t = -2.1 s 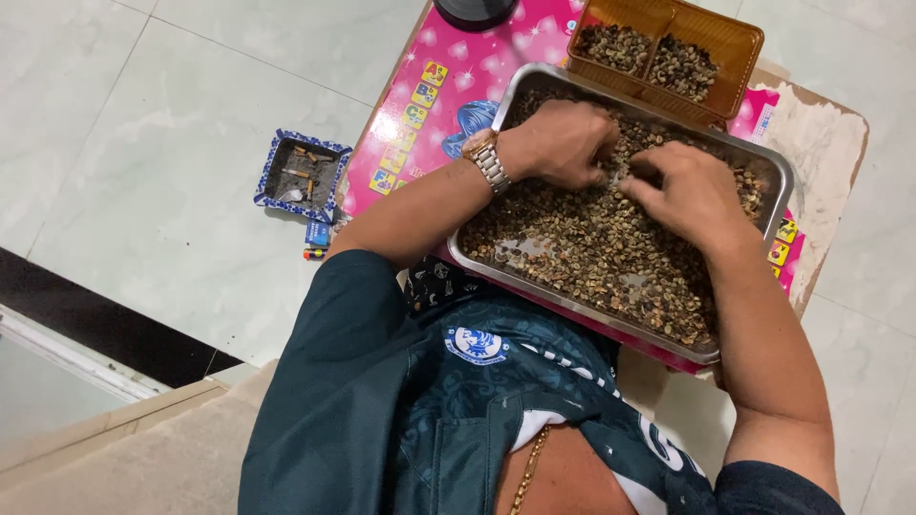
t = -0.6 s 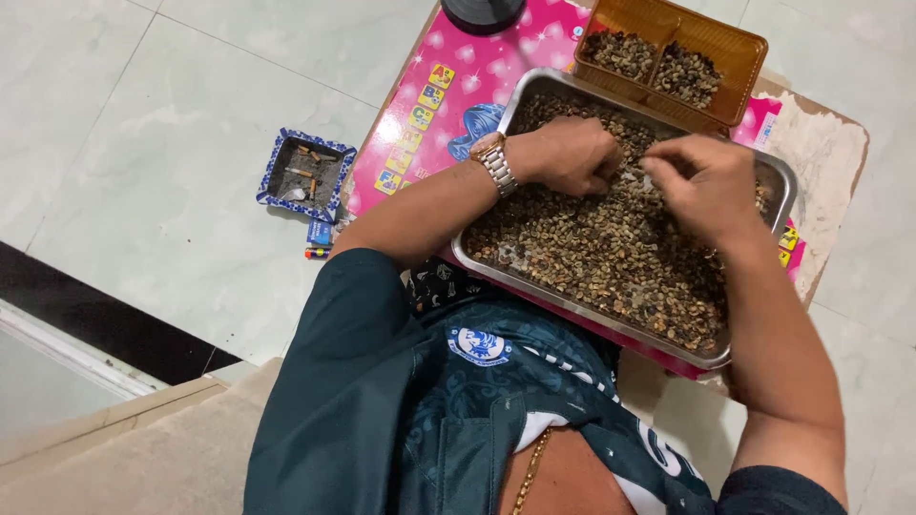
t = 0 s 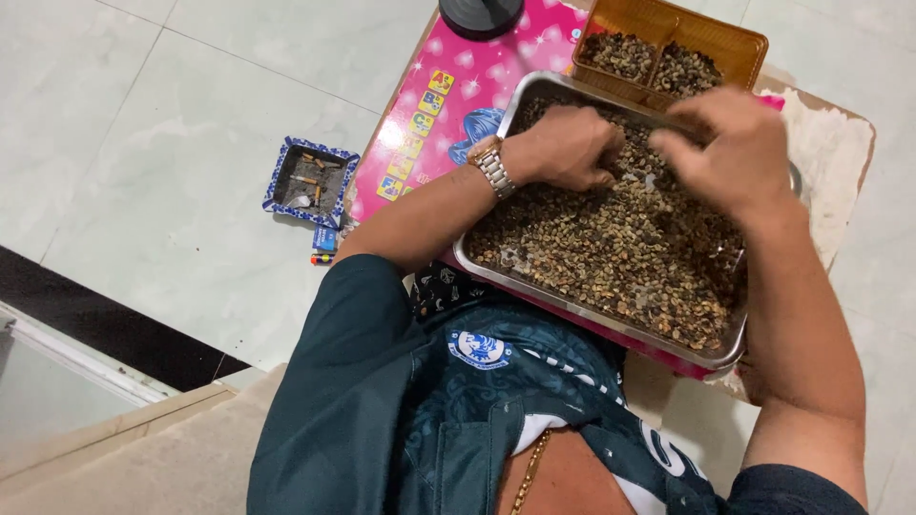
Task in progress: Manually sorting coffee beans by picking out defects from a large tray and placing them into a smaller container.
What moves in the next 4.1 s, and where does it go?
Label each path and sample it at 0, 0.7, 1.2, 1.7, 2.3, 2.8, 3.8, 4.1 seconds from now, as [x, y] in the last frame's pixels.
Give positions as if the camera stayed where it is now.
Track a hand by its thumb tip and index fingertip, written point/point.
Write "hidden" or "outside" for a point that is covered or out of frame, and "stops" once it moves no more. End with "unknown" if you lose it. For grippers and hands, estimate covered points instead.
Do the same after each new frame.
coffee bean: hidden hidden [633, 154] [629, 160] [714, 55] hidden hidden hidden
left hand: [602, 181]/[593, 168] [612, 166]/[605, 162] [620, 157]/[620, 158] [630, 138]/[610, 154] [625, 159]/[601, 167] [597, 182]/[603, 173] [619, 168]/[612, 169] [620, 166]/[613, 157]
right hand: [662, 133]/[668, 112] [633, 176]/[631, 170] [648, 161]/[639, 153] [647, 168]/[635, 163] [722, 59]/[709, 63] [638, 198]/[647, 164] [649, 181]/[640, 174] [638, 195]/[637, 183]

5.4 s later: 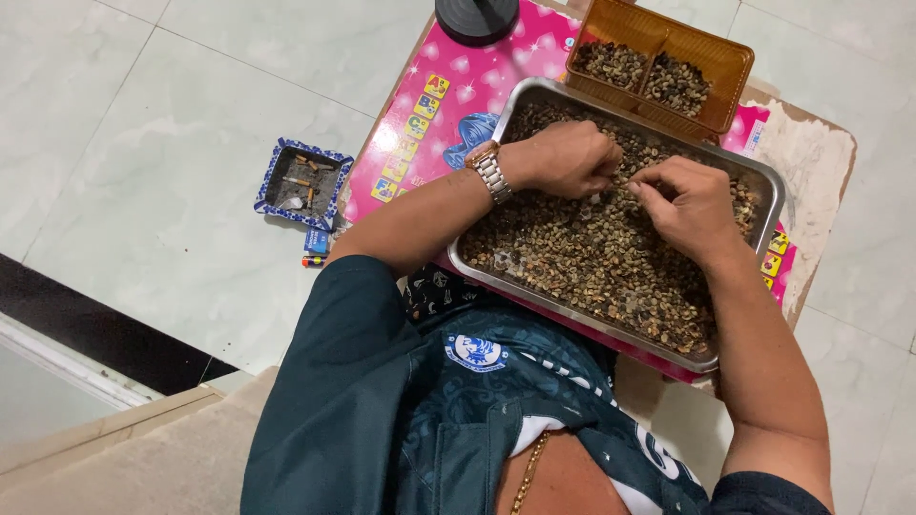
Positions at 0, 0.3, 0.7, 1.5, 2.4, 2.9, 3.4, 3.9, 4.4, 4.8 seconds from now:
left hand: [606, 184]/[588, 179] [615, 167]/[617, 165] [616, 170]/[616, 170] [600, 192]/[600, 184] [614, 173]/[615, 176] [596, 201]/[602, 188] [598, 179]/[595, 175] [589, 206]/[588, 205] [592, 187]/[586, 189] [591, 213]/[595, 206]
right hand: [638, 184]/[633, 182] [644, 189]/[638, 185] [652, 178]/[646, 178] [627, 203]/[638, 177] [635, 186]/[629, 183] [651, 182]/[639, 178] [624, 208]/[627, 195] [627, 211]/[631, 208] [622, 213]/[624, 212] [627, 198]/[624, 194]

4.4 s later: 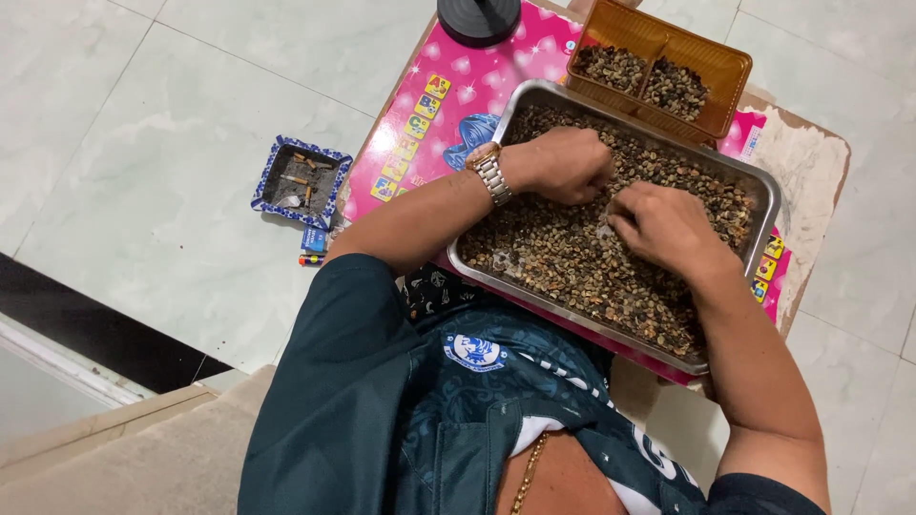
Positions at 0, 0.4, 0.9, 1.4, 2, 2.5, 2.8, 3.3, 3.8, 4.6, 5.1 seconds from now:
left hand: [589, 190]/[583, 192] [588, 216]/[592, 209] [597, 188]/[596, 185] [582, 217]/[590, 206] [594, 188]/[584, 188] [616, 185]/[618, 186] [605, 170]/[606, 165] [598, 178]/[598, 175] [593, 191]/[600, 184] [583, 191]/[577, 188] [573, 209]/[579, 205]
right hand: [618, 216]/[620, 215] [624, 202]/[621, 197] [634, 196]/[628, 192] [609, 227]/[617, 212] [624, 204]/[624, 200] [621, 205]/[626, 188] [596, 217]/[599, 206] [619, 197]/[623, 193] [733, 78]/[727, 70] [609, 205]/[617, 199] [601, 215]/[617, 202]

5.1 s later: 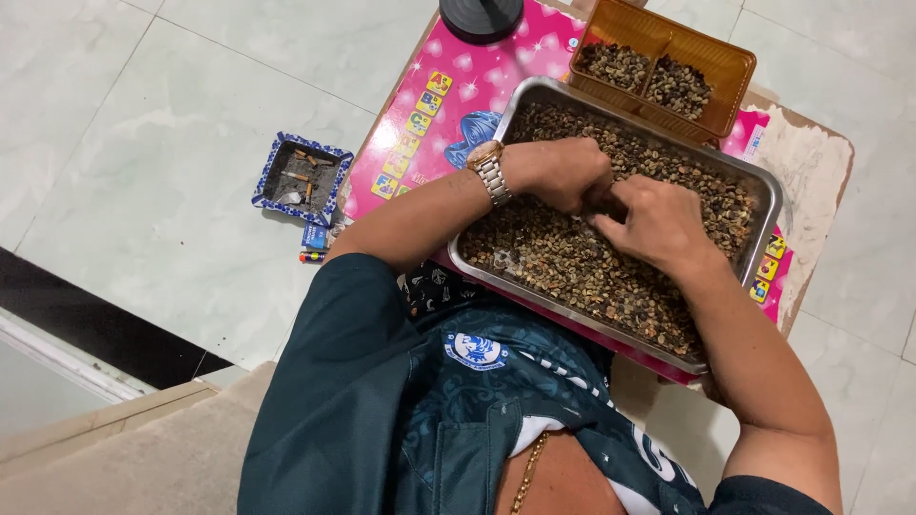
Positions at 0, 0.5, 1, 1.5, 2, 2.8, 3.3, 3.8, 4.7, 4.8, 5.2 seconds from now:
small bunch of coffee beans: hidden hidden [623, 174] [620, 167] [623, 155] hidden hidden hidden hidden hidden hidden
left hand: [575, 209]/[581, 205] [593, 178]/[608, 172] [622, 178]/[634, 167] [617, 171]/[628, 162] [618, 163]/[634, 149] [667, 55]/[684, 80] [630, 116]/[631, 137] [580, 199]/[577, 189] [573, 196]/[566, 193] [573, 195]/[567, 188] [585, 202]/[582, 201]
right hand: [603, 215]/[620, 202] [617, 196]/[621, 193] [625, 184]/[623, 178] [626, 174]/[626, 174] [627, 180]/[628, 173] [601, 217]/[610, 186] [605, 217]/[607, 193] [606, 209]/[617, 193] [602, 209]/[613, 203] [603, 209]/[614, 204] [608, 201]/[617, 202]

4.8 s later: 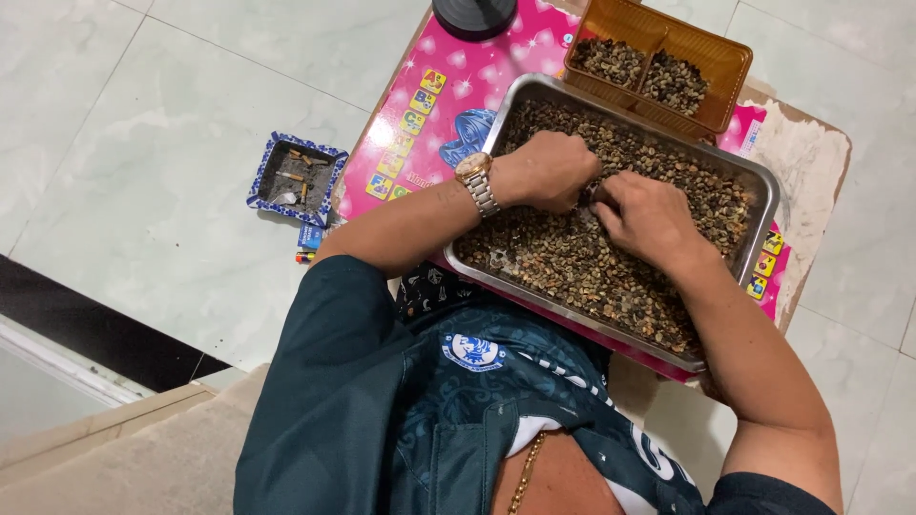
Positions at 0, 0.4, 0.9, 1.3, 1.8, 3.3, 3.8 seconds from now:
coffee bean: hidden hidden [611, 185] [610, 185] [637, 160] hidden hidden
left hand: [571, 192]/[565, 185] [583, 199]/[580, 198] [583, 198]/[579, 195] [583, 195]/[578, 192] [585, 197]/[581, 192] [607, 187]/[607, 182] [598, 171]/[604, 170]
right hand: [601, 206]/[612, 201] [607, 198]/[615, 198] [618, 186]/[613, 185] [621, 187]/[609, 186] [655, 165]/[633, 161] [630, 187]/[631, 184] [617, 184]/[618, 174]

